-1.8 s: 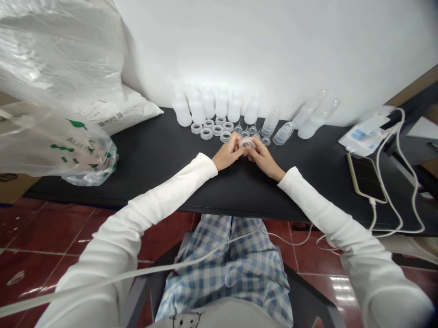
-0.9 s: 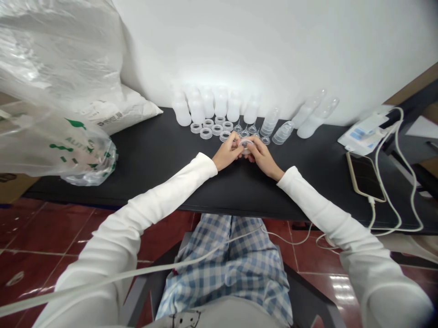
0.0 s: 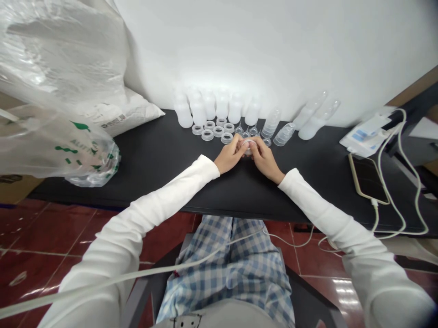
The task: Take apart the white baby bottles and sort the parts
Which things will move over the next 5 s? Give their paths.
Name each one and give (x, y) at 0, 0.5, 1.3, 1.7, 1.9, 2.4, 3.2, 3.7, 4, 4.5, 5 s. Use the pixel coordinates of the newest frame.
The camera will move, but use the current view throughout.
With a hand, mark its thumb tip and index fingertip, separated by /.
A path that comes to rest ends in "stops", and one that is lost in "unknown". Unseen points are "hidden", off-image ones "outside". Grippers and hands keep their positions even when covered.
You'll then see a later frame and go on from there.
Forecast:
white baby bottle body: (183, 114) (183, 114) (183, 114) (183, 114) (183, 108) (218, 117) (228, 140) (227, 142) (230, 145) (229, 143) (231, 147)
left hand: (250, 143)/(242, 147) (248, 141)/(240, 146) (202, 118)/(186, 95) (187, 121)/(163, 101) (187, 120)/(172, 107) (211, 130)/(205, 110) (222, 147)/(231, 131) (225, 148)/(228, 132) (228, 151)/(231, 135) (227, 149)/(230, 133) (229, 153)/(233, 136)
right hand: (248, 141)/(244, 143) (250, 142)/(244, 140) (244, 147)/(249, 141) (245, 145)/(247, 141) (245, 145)/(248, 144) (245, 146)/(250, 140) (249, 146)/(250, 139) (247, 145)/(247, 140) (254, 139)/(252, 153) (245, 148)/(247, 135) (252, 141)/(250, 155)

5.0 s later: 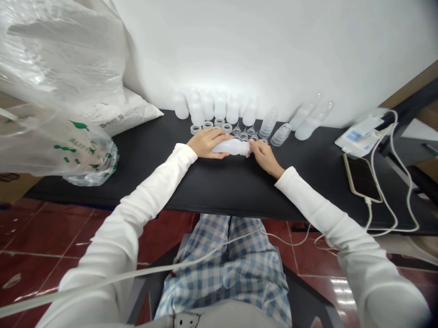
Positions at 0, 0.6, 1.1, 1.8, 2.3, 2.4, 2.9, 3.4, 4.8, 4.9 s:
bottle collar with clear nipple: (246, 149) (246, 142) (247, 143) (248, 146) (247, 144) (247, 144) (246, 141) (243, 138) (246, 143) (248, 143)
white baby bottle body: (228, 147) (228, 141) (230, 142) (234, 143) (229, 144) (229, 144) (228, 141) (224, 137) (231, 142) (232, 144)
clear dome bottle cap: (283, 131) (283, 131) (283, 131) (283, 131) (283, 131) (283, 131) (293, 123) (257, 135) (257, 143) (258, 143)
right hand: (249, 141)/(247, 155) (242, 149)/(244, 136) (248, 142)/(248, 145) (242, 153)/(246, 144) (271, 129)/(273, 120) (276, 126)/(283, 116) (284, 123)/(294, 111) (255, 140)/(257, 129) (253, 142)/(251, 139) (256, 138)/(252, 141)

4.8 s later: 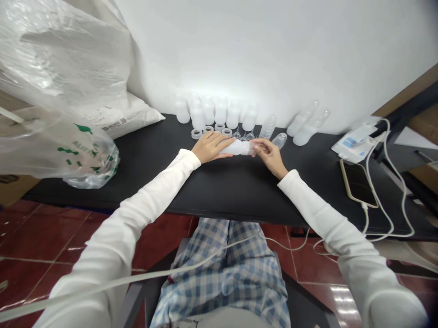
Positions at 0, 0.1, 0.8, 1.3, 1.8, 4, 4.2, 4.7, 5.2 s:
bottle collar with clear nipple: (246, 148) (247, 148) (245, 150) (249, 152) (251, 153) (371, 125) (345, 126) (335, 121) (335, 120)
white baby bottle body: (231, 147) (232, 148) (229, 149) (234, 151) (235, 152) (342, 140) (326, 138) (319, 134) (317, 134)
clear dome bottle cap: (256, 148) (257, 148) (254, 150) (257, 152) (258, 153) (380, 122) (350, 121) (339, 117) (339, 116)
left hand: (232, 156)/(234, 139) (233, 156)/(236, 139) (232, 156)/(232, 141) (235, 160)/(238, 142) (236, 160)/(238, 143) (230, 148)/(235, 135) (223, 140)/(225, 132) (216, 135)/(212, 132) (212, 140)/(211, 134)
right hand: (252, 147)/(250, 144) (255, 143)/(252, 146) (244, 158)/(246, 143) (248, 154)/(251, 150) (258, 142)/(251, 149) (345, 130)/(365, 125) (325, 134)/(346, 127) (329, 126)/(334, 125) (267, 145)/(261, 142)

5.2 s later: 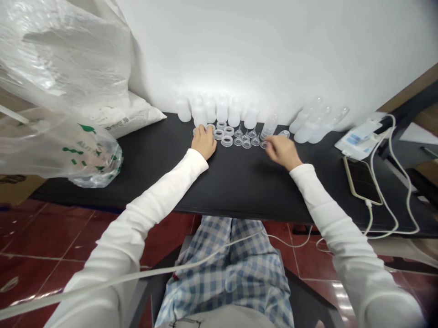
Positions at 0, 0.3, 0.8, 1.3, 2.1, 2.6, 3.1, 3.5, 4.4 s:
white bottle collar ring: hidden hidden (232, 140) (237, 142) (245, 145) stops
left hand: (213, 139)/(213, 133) (217, 132)/(213, 128) (227, 129)/(229, 135) (234, 133)/(232, 139) (244, 136)/(247, 143) (247, 145)/(238, 140) (247, 146)/(237, 140) (247, 147)/(239, 140) (248, 143)/(240, 141)
right hand: (269, 143)/(263, 140) (250, 150)/(242, 144) (247, 151)/(245, 144) (249, 148)/(245, 143) (245, 143)/(253, 139) (245, 143)/(249, 141) (242, 146)/(249, 142) (241, 144)/(249, 142) (246, 142)/(248, 142)

